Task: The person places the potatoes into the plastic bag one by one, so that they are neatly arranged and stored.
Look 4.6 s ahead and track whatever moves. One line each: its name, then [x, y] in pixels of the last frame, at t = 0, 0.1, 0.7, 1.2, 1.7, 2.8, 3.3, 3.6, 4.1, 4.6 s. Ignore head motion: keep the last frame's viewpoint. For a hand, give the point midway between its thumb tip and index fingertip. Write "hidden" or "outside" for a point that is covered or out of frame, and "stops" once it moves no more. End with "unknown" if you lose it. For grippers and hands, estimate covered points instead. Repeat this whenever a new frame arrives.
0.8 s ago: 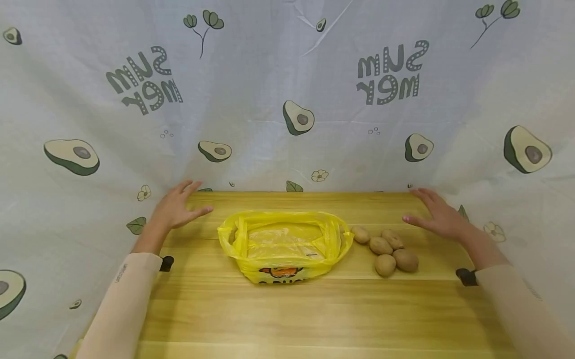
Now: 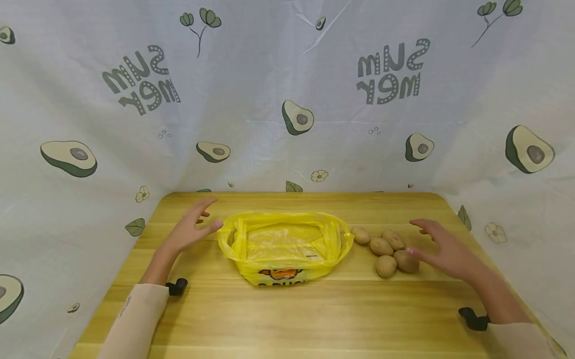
brown potato: [406, 261] [406, 261] [406, 261] [406, 260] [407, 253] [370, 230] [343, 225] [324, 222] [297, 226] [274, 233]
left hand: [228, 212] [231, 215] [240, 230] [246, 236] stops
right hand: [423, 237] [422, 242] [417, 257] [413, 261] [416, 255] [378, 231] [350, 225] [331, 224] [303, 228] [279, 235]

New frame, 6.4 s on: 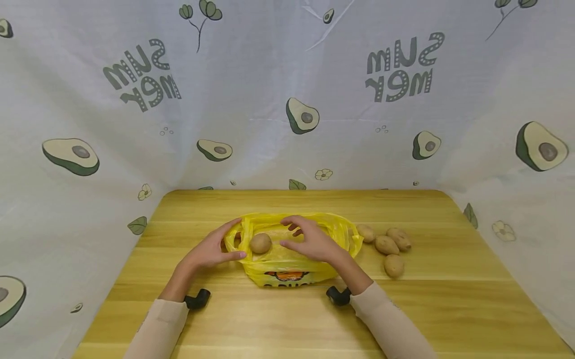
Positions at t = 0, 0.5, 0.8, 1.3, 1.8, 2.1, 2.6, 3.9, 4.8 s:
round tan potato: [394, 265] [394, 265] [394, 265] [394, 265] [394, 265] [394, 265] [394, 266] [392, 263] [371, 240]
right hand: [290, 234] [315, 235] [332, 238] [363, 238] [386, 245] [400, 249] [406, 258] [401, 265] [380, 242]

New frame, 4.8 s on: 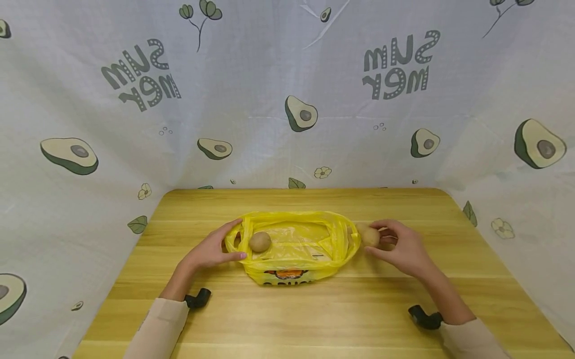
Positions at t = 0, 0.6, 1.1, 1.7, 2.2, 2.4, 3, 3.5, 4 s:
round tan potato: [370, 237] [349, 228] [329, 225] [300, 226] [287, 232] [284, 234] [279, 240] stops
right hand: [379, 239] [358, 230] [337, 228] [308, 229] [295, 235] [292, 239] [286, 243] stops

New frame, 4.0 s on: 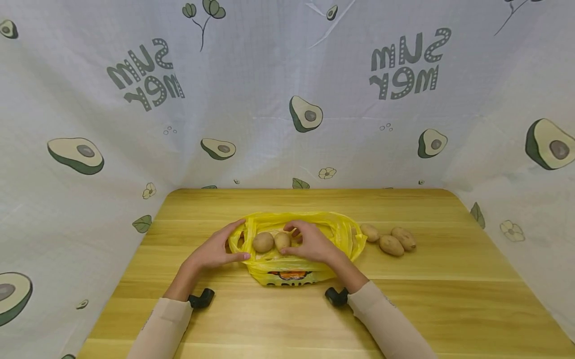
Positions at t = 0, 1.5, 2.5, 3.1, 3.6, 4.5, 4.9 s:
right hand: [292, 244] [339, 238] [395, 232] [414, 236] [413, 242] [416, 243] [421, 237]

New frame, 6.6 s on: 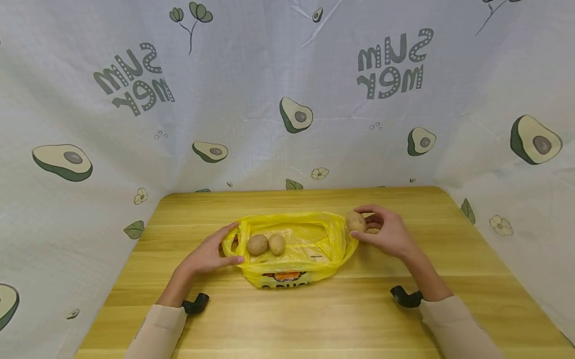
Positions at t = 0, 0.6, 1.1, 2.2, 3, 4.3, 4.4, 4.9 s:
oblong spotted potato: [356, 223] [329, 225] [310, 233] [292, 244] stops
right hand: [364, 223] [336, 227] [316, 235] [298, 246] [299, 244] [339, 229] [345, 227] [370, 226]

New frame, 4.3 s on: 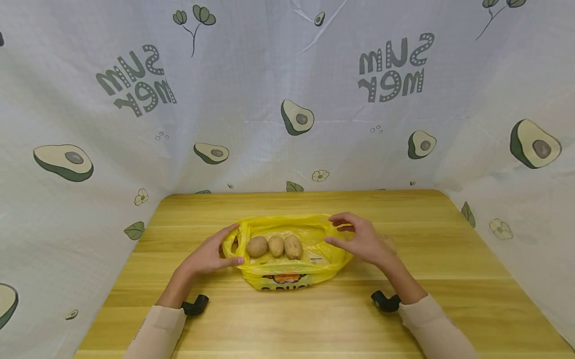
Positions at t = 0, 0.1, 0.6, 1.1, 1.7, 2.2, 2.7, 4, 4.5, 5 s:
oval tan potato: [388, 244] [388, 244] [388, 244] [388, 244] [385, 244] [386, 246] [386, 246] [375, 231] [363, 229] [346, 230]
right hand: [339, 231] [345, 229] [371, 229] [385, 236] [393, 245] [394, 247] [396, 248] [385, 231] [373, 230] [354, 231]

